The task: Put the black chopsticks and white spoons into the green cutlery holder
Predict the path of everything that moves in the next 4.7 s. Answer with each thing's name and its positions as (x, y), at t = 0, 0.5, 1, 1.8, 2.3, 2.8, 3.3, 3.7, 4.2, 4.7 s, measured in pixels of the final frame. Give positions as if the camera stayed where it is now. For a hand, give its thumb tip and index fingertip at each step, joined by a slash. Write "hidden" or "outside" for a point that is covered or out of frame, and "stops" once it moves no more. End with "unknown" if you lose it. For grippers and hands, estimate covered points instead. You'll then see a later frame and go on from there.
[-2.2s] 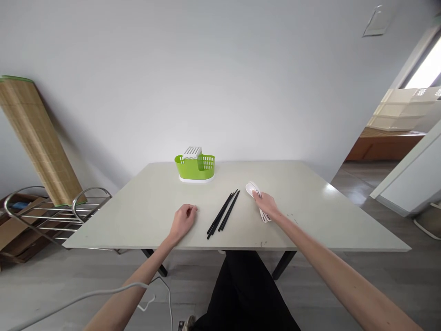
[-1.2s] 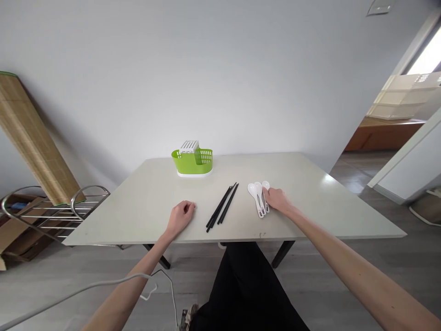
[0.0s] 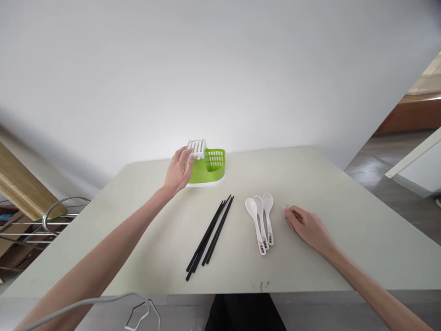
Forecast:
green cutlery holder: (203, 167) (233, 168) stops
pair of black chopsticks: (205, 235) (205, 235) (205, 235) (205, 235) (205, 235) (205, 230) (193, 219) (180, 203) (180, 194) (161, 190)
left hand: (193, 157)/(193, 150) (212, 155)/(217, 151) unknown

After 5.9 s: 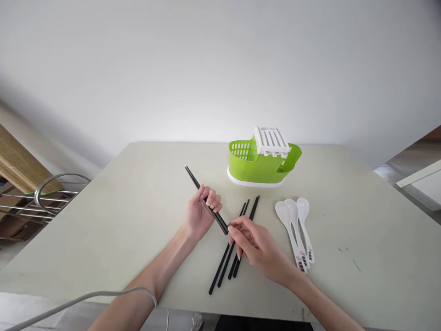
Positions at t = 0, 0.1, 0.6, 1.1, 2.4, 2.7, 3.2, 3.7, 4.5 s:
pair of black chopsticks: (207, 200) (205, 202) (207, 202) (232, 208) (223, 122) (231, 128) (233, 129) (229, 135) (236, 137)
left hand: (205, 181)/(202, 201) (201, 182)/(199, 198) (202, 185)/(200, 199) (220, 187)/(228, 200) (224, 111)/(225, 131) (234, 124)/(231, 146) (238, 122)/(234, 144) (232, 128)/(231, 139) (224, 138)/(217, 144)
right hand: (231, 229)/(229, 233) (225, 232)/(223, 237) (219, 222)/(226, 242) (261, 234)/(278, 257) (348, 245)/(338, 249) stops

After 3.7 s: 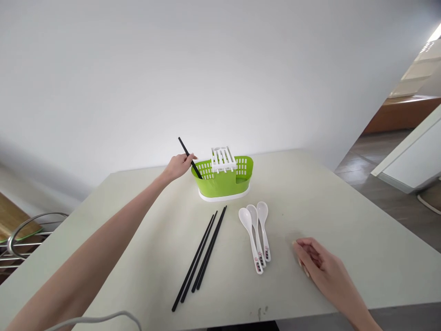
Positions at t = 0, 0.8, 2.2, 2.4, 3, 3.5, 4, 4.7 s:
pair of black chopsticks: (196, 259) (196, 259) (165, 205) (175, 206) (202, 224) (206, 226) (204, 226) (154, 152)
left hand: (193, 154)/(197, 162) (184, 165)/(182, 169) (167, 206)/(165, 207) (174, 199)/(174, 201) (198, 213)/(202, 216) (204, 219)/(208, 222) (200, 218)/(202, 222) (151, 147)/(148, 152)
right hand: (295, 244)/(296, 253) (296, 244)/(297, 252) (295, 245)/(296, 252) (276, 248)/(275, 256) (229, 256)/(217, 245) (232, 259)/(220, 253) (233, 259)/(221, 261) (305, 238)/(299, 236)

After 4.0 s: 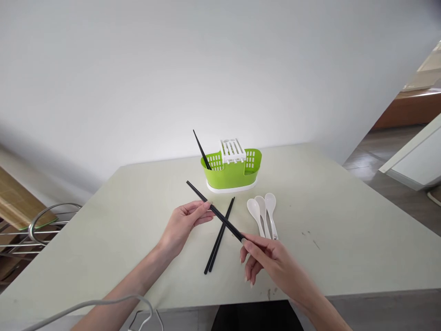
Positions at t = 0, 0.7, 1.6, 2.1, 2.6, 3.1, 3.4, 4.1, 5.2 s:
pair of black chopsticks: (216, 211) (166, 141) (200, 151) (202, 155) stops
pair of black chopsticks: (220, 235) (220, 235) (220, 235) (220, 235) (220, 235) (201, 218) (192, 203) (218, 210) (233, 211)
left hand: (211, 204)/(213, 208) (163, 136)/(160, 141) (204, 151)/(198, 154) (205, 154)/(199, 158) (228, 219)/(218, 214) (200, 219)/(198, 228) (195, 204)/(192, 209) (218, 198)/(218, 202) (232, 203)/(234, 209)
right hand: (245, 240)/(232, 244) (312, 225)/(306, 225) (305, 227)/(299, 229) (304, 228)/(298, 229) (304, 229)/(299, 231) (304, 231)/(300, 231) (303, 230)/(299, 230) (275, 252)/(264, 250) (260, 240)/(244, 241)

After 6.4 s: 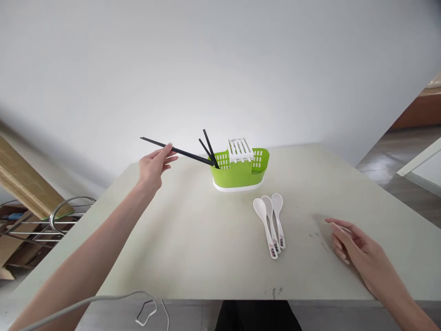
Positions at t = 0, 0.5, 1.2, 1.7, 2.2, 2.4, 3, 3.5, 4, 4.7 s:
pair of black chopsticks: (177, 151) (197, 149) (206, 153) stops
white spoon: (279, 220) (279, 220) (279, 220) (279, 220) (279, 220) (279, 220) (280, 222) (287, 186) (212, 143) (213, 161)
left hand: (175, 145)/(173, 151) (199, 145)/(196, 151) (212, 154)/(206, 160) (198, 152)/(200, 159) (184, 179)/(184, 189) (179, 181)/(181, 190) (188, 185)/(187, 195) stops
right hand: (331, 224)/(322, 221) (322, 230)/(316, 231) (319, 232)/(315, 232) (320, 231)/(316, 233) (312, 228)/(311, 232) (301, 220)/(300, 220) (273, 201)/(281, 207) (282, 159)/(293, 169) (207, 123)/(210, 127) (212, 157)/(209, 159)

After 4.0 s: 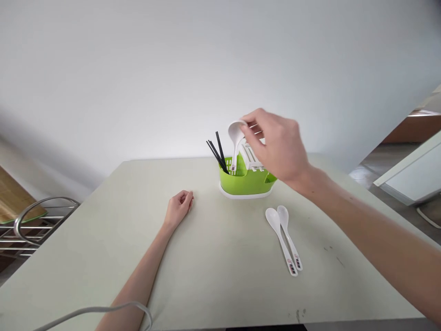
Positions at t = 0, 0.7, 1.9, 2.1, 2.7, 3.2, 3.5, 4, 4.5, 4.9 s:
white spoon: (236, 147) (222, 165) stops
white spoon: (289, 237) (289, 237) (289, 237) (289, 237) (289, 237) (290, 236) (297, 237) (269, 146) (229, 164) (223, 166)
right hand: (242, 125)/(238, 130) (225, 161)/(221, 163) (229, 169)/(224, 169) (233, 169)/(225, 168) (292, 206)/(284, 205) (284, 208)/(282, 212) (292, 206)/(291, 213) (285, 120)/(284, 127) (230, 154)/(232, 159) (226, 165)/(225, 167)

